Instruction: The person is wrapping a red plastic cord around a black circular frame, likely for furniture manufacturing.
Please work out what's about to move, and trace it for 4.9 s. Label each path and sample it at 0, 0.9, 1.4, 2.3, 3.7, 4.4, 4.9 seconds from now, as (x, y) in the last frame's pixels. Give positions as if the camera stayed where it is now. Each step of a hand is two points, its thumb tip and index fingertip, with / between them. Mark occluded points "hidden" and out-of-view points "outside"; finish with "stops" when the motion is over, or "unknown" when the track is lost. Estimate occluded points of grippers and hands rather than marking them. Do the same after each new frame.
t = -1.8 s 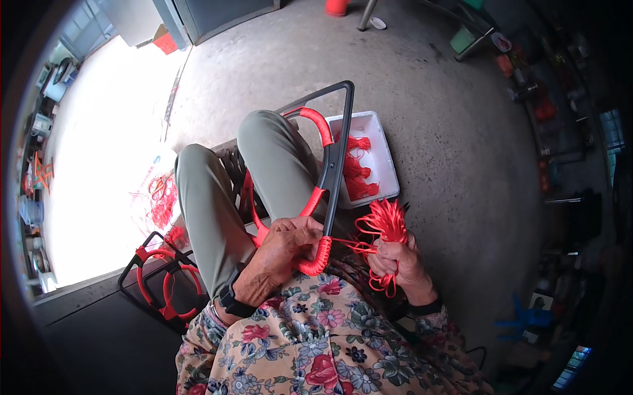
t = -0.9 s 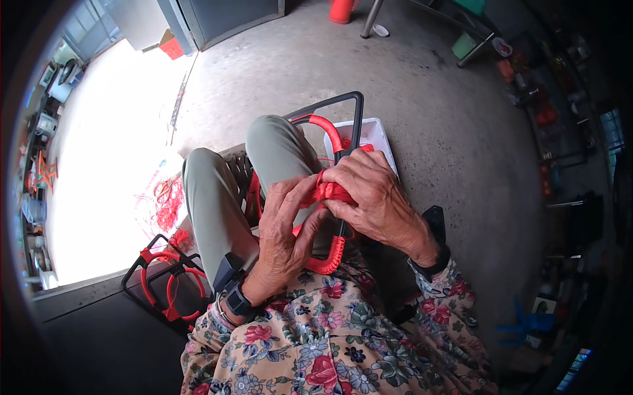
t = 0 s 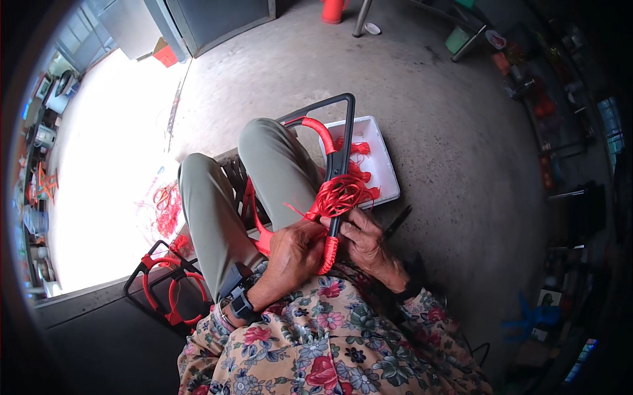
bundle of red plastic cord: (336, 197) (358, 206) (451, 189) (365, 216) (312, 183) (321, 193) (329, 207)
left hand: (321, 243)/(324, 232) (336, 251)/(334, 248) (339, 250)/(333, 246) (339, 240)/(337, 225) (287, 200)/(282, 192) (315, 232)/(315, 229) (322, 232)/(328, 230)
right hand: (339, 230)/(328, 217) (371, 223)/(366, 212) (457, 193)/(442, 185) (353, 224)/(350, 226) (345, 217)/(346, 207) (333, 237)/(333, 218) (344, 226)/(345, 208)

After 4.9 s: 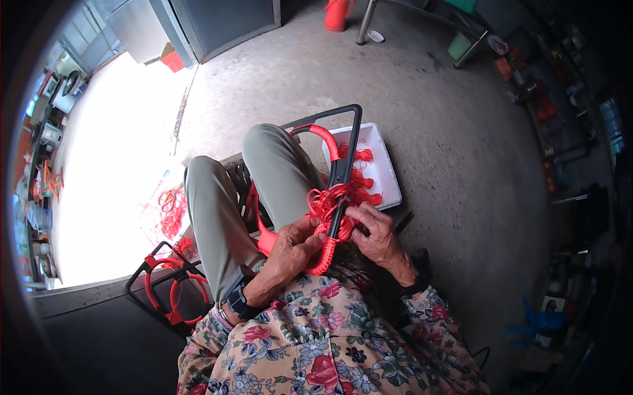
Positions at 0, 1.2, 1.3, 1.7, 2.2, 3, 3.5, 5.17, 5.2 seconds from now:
black frame with red-wrapped ring: (340, 178) (330, 173) (330, 174) (330, 174) (312, 163) (337, 175) (340, 183) (341, 178) (341, 177)
bundle of red plastic cord: (331, 209) (378, 214) (379, 212) (384, 208) (371, 190) (375, 196) (373, 216) (407, 214) (406, 213)
left hand: (325, 234)/(330, 232) (336, 246)/(332, 244) (334, 246)/(332, 245) (333, 248)/(332, 245) (307, 234)/(314, 240) (332, 235)/(335, 248) (334, 236)/(338, 252) (364, 230)/(366, 221) (362, 228)/(364, 220)
right hand: (347, 229)/(347, 211) (368, 217)/(365, 222) (367, 217)/(364, 224) (372, 212)/(369, 219) (350, 201)/(349, 205) (363, 199)/(365, 198) (351, 224)/(360, 218) (388, 228)/(387, 223) (387, 226)/(387, 221)

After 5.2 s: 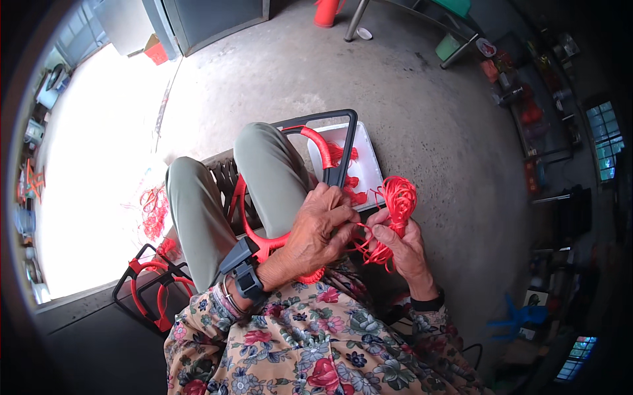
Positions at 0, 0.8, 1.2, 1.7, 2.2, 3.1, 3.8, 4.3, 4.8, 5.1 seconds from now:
black frame with red-wrapped ring: (334, 180) (333, 189) (337, 185) (347, 185) (347, 185) (347, 185) (345, 187) (341, 188) stops
bundle of red plastic cord: (397, 215) (366, 176) (365, 171) (328, 215) (337, 212) (399, 245) (412, 215) (413, 212) (364, 226) (357, 237)
left hand: (353, 231)/(356, 223) (331, 282)/(352, 258) (322, 256)/(334, 229) (328, 248)/(340, 235) (313, 212)/(312, 218) (319, 222)/(318, 224) (308, 235)/(310, 237) (315, 249)/(312, 243) (300, 230)/(303, 232) (300, 223)/(301, 228)
right hand: (378, 229)/(377, 223) (375, 189)/(371, 168) (371, 188)/(372, 168) (346, 221)/(341, 209) (364, 214)/(364, 204) (404, 257)/(395, 241) (426, 198)/(410, 205) (418, 194)/(406, 205) (367, 230)/(362, 222) (359, 235)/(352, 227)

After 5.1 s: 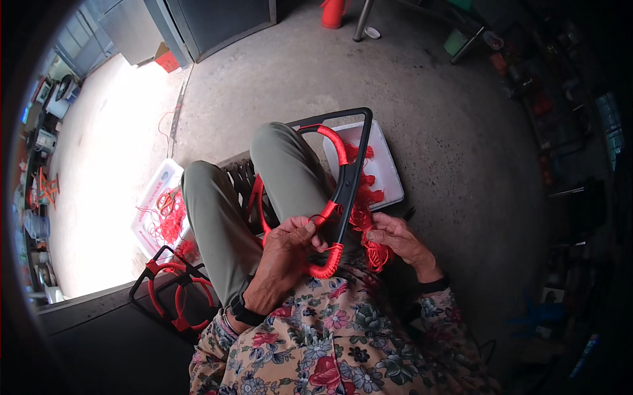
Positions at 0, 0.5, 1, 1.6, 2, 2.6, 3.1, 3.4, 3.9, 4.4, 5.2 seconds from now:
bundle of red plastic cord: (368, 235) (331, 235) (313, 219) (472, 195) (371, 243) (323, 225) (323, 217) (468, 186) (395, 214) (376, 225) (393, 241)
left hand: (310, 222)/(311, 227) (320, 237)/(318, 237) (316, 234)/(308, 234) (301, 215)/(306, 220) (306, 216)/(308, 222) (318, 231)/(312, 232) (318, 221)/(314, 221) (301, 219)/(310, 224) (339, 256)/(337, 252) (339, 262)/(338, 238) (324, 236)/(326, 239)
right hand: (370, 233)/(363, 226) (338, 246)/(332, 231) (358, 229)/(361, 221) (493, 176)/(484, 175) (371, 255)/(373, 239) (329, 238)/(329, 213) (330, 235)/(327, 208) (483, 182)/(466, 177) (394, 213)/(384, 209) (365, 241)/(361, 243) (387, 259)/(392, 263)

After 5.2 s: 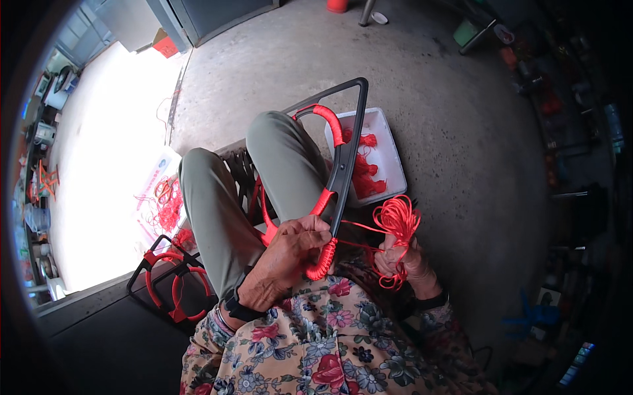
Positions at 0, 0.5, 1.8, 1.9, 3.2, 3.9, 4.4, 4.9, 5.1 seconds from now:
black frame with red-wrapped ring: (341, 169) (343, 183) (354, 180) (351, 174) (331, 157) (344, 176) (342, 172) (337, 168) (331, 160)
bundle of red plastic cord: (397, 235) (374, 170) (420, 184) (454, 182) (396, 215) (379, 261) (365, 170) (360, 140) (350, 128)
left hand: (324, 229)/(327, 232) (316, 240)/(319, 230) (342, 242)/(339, 247) (346, 240)/(342, 242) (327, 207)/(341, 215) (328, 243)/(333, 241) (332, 235)/(339, 238) (341, 238)/(347, 252) (339, 239)/(341, 252)
right hand: (390, 255)/(394, 258) (379, 197)/(385, 177) (429, 192)/(418, 178) (466, 178)/(445, 168) (389, 247)/(388, 238) (383, 287)/(370, 266) (355, 166)/(351, 176) (343, 165)/(346, 160) (339, 155)/(341, 149)

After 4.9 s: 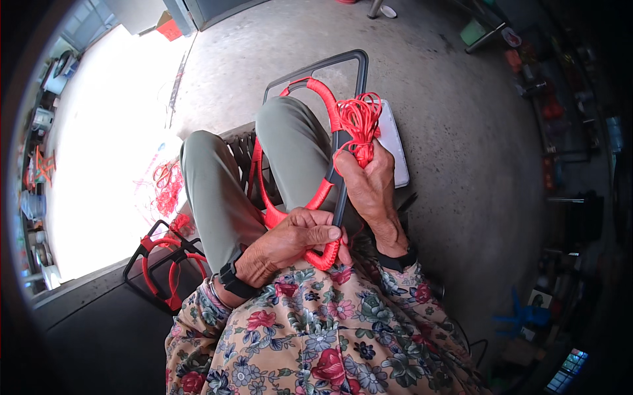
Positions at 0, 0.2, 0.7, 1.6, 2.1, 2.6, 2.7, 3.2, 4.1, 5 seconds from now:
black frame with red-wrapped ring: (337, 158) (332, 150) (291, 135) (270, 122) (275, 114) (261, 113) (259, 112) (273, 118) (283, 124) (268, 138)
bundle of red plastic cord: (361, 130) (352, 118) (308, 85) (287, 74) (288, 67) (270, 64) (268, 65) (290, 74) (305, 95) (284, 110)
left hand: (339, 228)/(343, 241) (336, 228)/(338, 241) (286, 200)/(305, 211) (266, 180)/(282, 194) (271, 158)/(295, 176) (255, 147)/(278, 153) (260, 145)/(276, 156) (292, 173)/(305, 180) (311, 195)/(323, 197) (291, 200)/(300, 200)
right hand: (343, 155)/(347, 150) (340, 145)/(342, 139) (298, 112)/(304, 109) (275, 97)/(291, 100) (277, 87)/(289, 92) (258, 84)/(268, 90) (259, 84)/(269, 92) (284, 101)/(295, 94) (296, 118)/(303, 104) (270, 139)/(283, 117)

